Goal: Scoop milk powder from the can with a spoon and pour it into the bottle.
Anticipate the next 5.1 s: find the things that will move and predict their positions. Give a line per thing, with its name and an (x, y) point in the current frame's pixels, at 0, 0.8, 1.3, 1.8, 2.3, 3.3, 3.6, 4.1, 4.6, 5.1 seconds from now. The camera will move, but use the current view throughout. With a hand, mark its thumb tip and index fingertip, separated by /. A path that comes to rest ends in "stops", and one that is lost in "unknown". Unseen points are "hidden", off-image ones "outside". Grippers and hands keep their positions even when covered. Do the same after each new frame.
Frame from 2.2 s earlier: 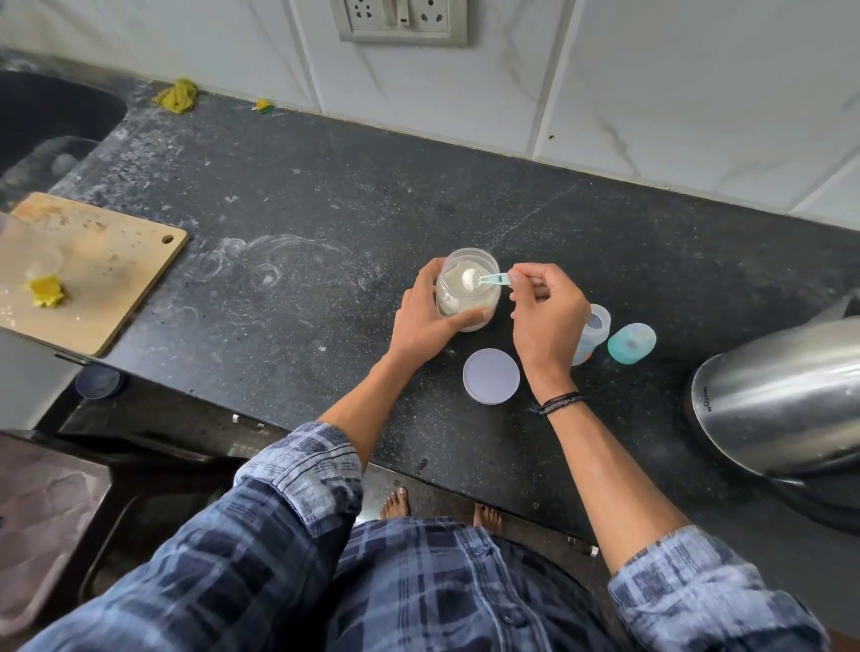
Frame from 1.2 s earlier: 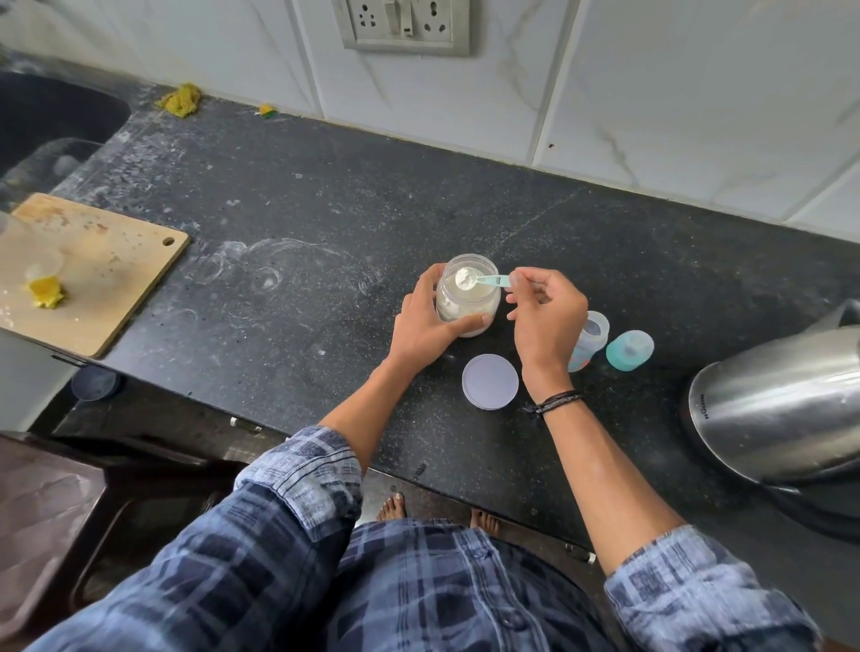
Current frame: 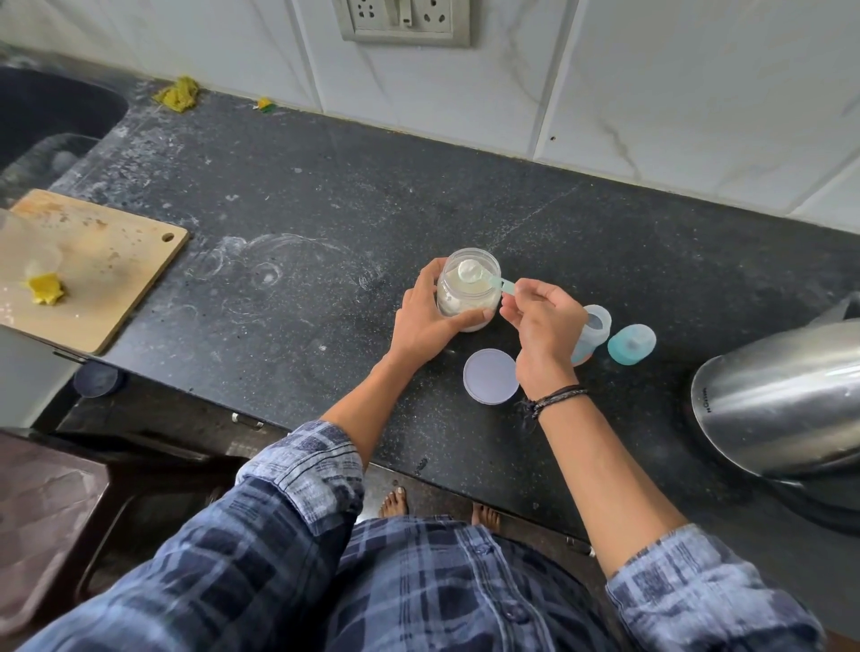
mint green measuring spoon: (489, 278) (516, 273) (608, 296) (632, 321) (628, 324) (611, 323) stops
left hand: (494, 311)/(459, 260) (493, 318)/(439, 252) (542, 338)/(542, 297) (593, 359)/(571, 300) (589, 356)/(582, 312) stops
right hand: (521, 290)/(520, 284) (540, 294)/(542, 288) (637, 317)/(637, 314) (663, 342)/(669, 335) (653, 348)/(667, 336) (642, 341)/(639, 339) (637, 344)/(636, 340) stops

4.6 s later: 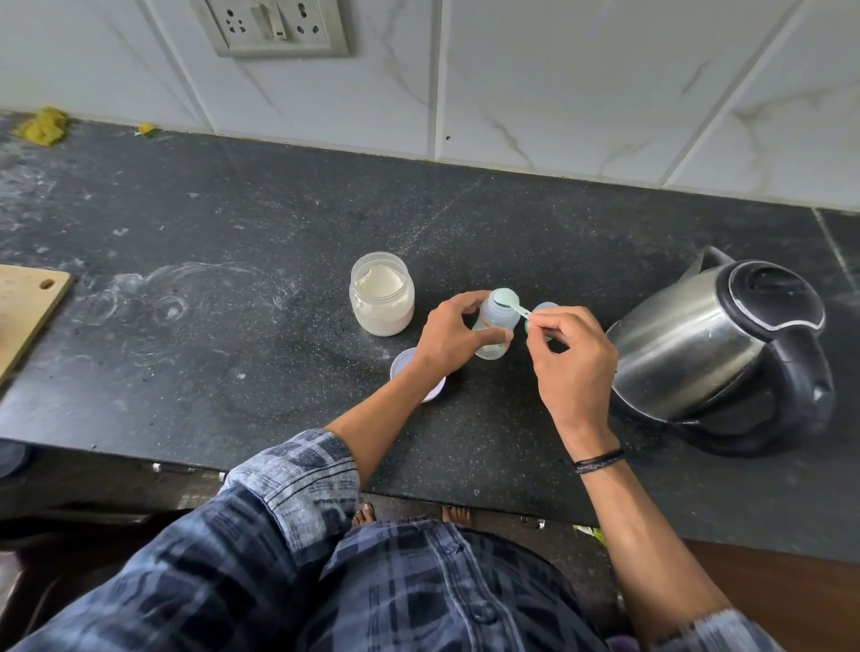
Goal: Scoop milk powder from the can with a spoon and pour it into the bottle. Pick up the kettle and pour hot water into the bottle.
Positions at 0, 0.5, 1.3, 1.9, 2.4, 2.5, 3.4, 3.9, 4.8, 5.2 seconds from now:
mint green measuring spoon: (517, 307) (517, 307) (486, 271) (385, 286) stops
steel electric kettle: (719, 347) (719, 347) (719, 347) (719, 347) (719, 347) (719, 347) (719, 347) (721, 347) (691, 366) (671, 383)
left hand: (507, 336)/(493, 298) (504, 336)/(493, 298) (480, 352)/(462, 302) (444, 348)/(428, 315) (448, 355)/(438, 320) (450, 356)/(439, 319) (546, 363)/(548, 333) (641, 382)/(646, 350) (536, 342)/(510, 293) (520, 343)/(488, 293)
right hand: (539, 325)/(538, 320) (539, 326)/(538, 320) (512, 288)/(516, 277) (398, 263)/(388, 273) (390, 259)/(383, 269) (402, 248)/(394, 257) (706, 370)/(702, 358) (785, 372)/(810, 374) (751, 382)/(751, 414) (738, 403)/(759, 440)

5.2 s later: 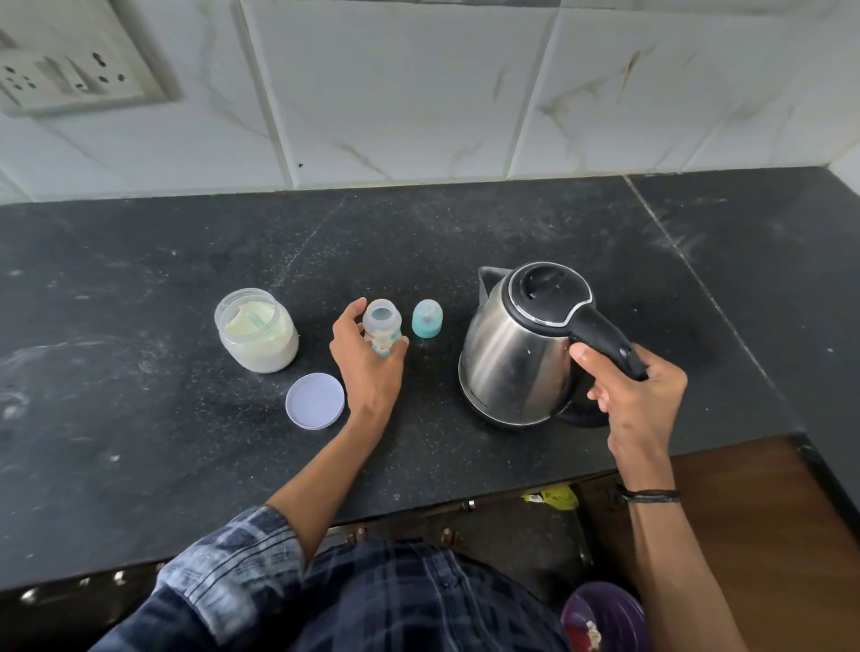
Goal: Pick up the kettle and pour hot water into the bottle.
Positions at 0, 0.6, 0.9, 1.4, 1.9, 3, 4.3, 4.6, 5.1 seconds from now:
small clear baby bottle: (382, 328) (407, 314) (422, 318) (431, 319) (426, 318) (421, 319) (415, 324) stops
left hand: (404, 344)/(363, 305) (424, 332)/(400, 291) (439, 337)/(421, 295) (449, 341)/(431, 297) (444, 339)/(422, 296) (440, 338)/(417, 296) (433, 343)/(410, 302) stops
right hand: (573, 346)/(594, 372) (569, 328)/(587, 344) (574, 325)/(595, 335) (574, 314)/(592, 324) (559, 309)/(586, 321) (551, 299)/(574, 310) (549, 299)/(567, 305) stops

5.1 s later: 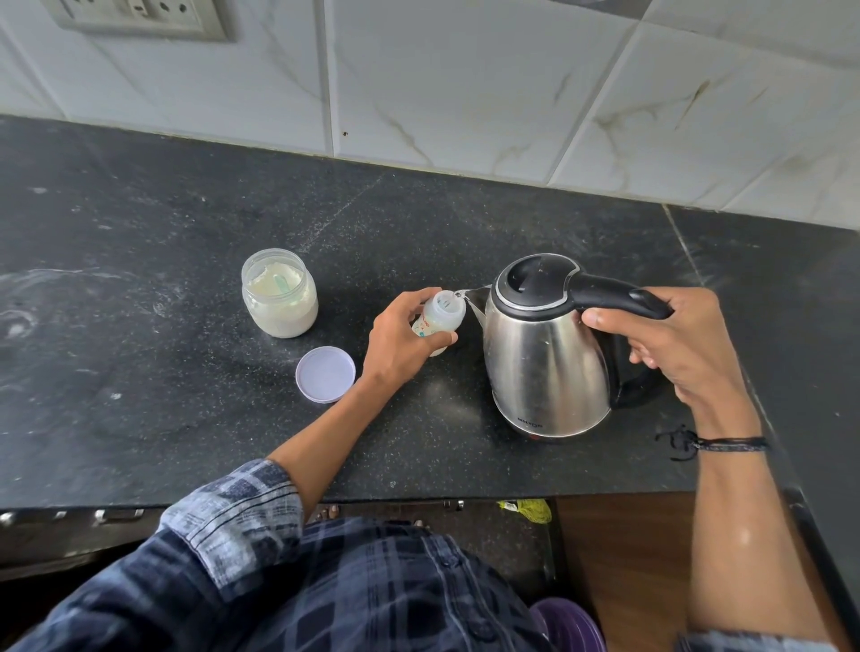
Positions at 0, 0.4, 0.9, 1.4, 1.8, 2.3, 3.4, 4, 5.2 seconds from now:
small clear baby bottle: (439, 317) (438, 317) (435, 318) (432, 320) (430, 319) (427, 321) (428, 320) (447, 324) (434, 337)
steel electric kettle: (547, 345) (545, 344) (545, 344) (544, 343) (543, 343) (542, 343) (542, 342) (558, 351) (581, 325)
left hand: (452, 339)/(434, 293) (450, 338)/(434, 293) (448, 339)/(431, 295) (447, 341)/(428, 296) (445, 340)/(426, 297) (443, 341)/(425, 298) (443, 341)/(425, 297) (460, 344)/(447, 299) (447, 355)/(428, 312)
right hand: (588, 312)/(601, 319) (585, 311)/(593, 309) (582, 309)/(590, 305) (582, 308)/(591, 309) (578, 306)/(592, 313) (578, 305)/(589, 307) (578, 303)/(586, 301) (615, 331)/(629, 343) (610, 325)/(615, 357)

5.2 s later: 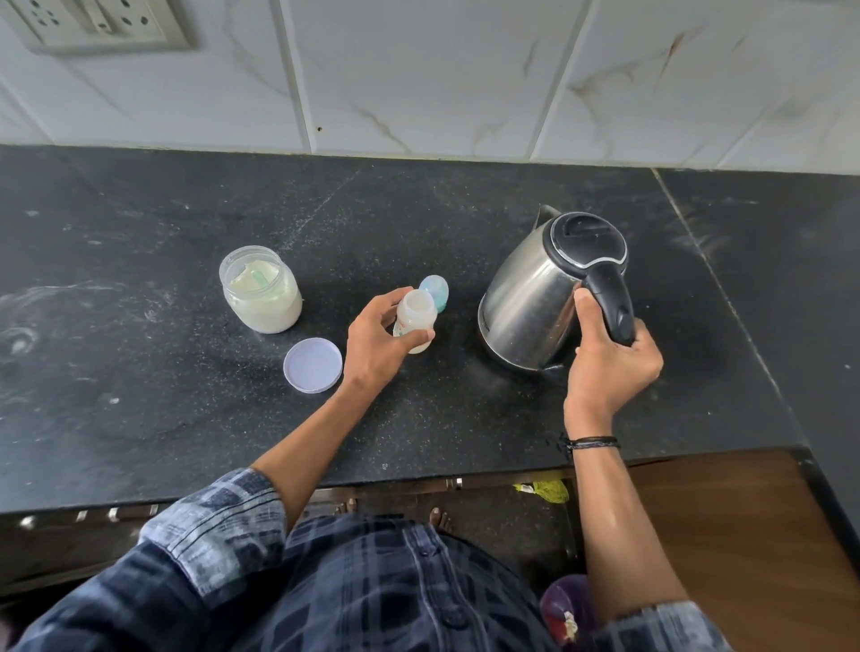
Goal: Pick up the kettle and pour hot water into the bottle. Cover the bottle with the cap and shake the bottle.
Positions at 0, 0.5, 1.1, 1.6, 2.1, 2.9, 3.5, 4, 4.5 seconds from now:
teal and clear bottle cap: (434, 293) (434, 293) (434, 293) (434, 293) (434, 293) (445, 272) (411, 300) stops
right hand: (581, 289)/(589, 321) (575, 287)/(578, 322) (581, 292)/(582, 329) (572, 307)/(614, 324) (443, 325)/(449, 302) (438, 281)/(442, 243) (411, 318)/(408, 269) (381, 314)/(412, 281) (388, 315)/(419, 284)

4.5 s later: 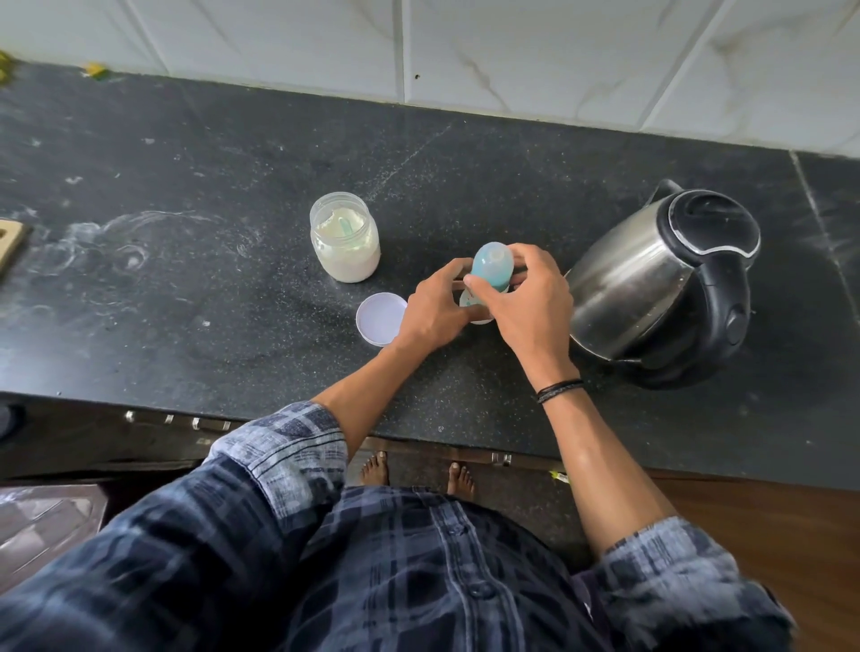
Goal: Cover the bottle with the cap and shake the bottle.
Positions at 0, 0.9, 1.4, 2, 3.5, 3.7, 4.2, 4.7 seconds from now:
right hand: (469, 280)/(505, 251) (454, 282)/(514, 239) (463, 299)/(518, 234) (488, 301)/(524, 238) (477, 294)/(500, 238) (470, 294)/(501, 241) (467, 300)/(494, 250) (469, 294)/(493, 244)

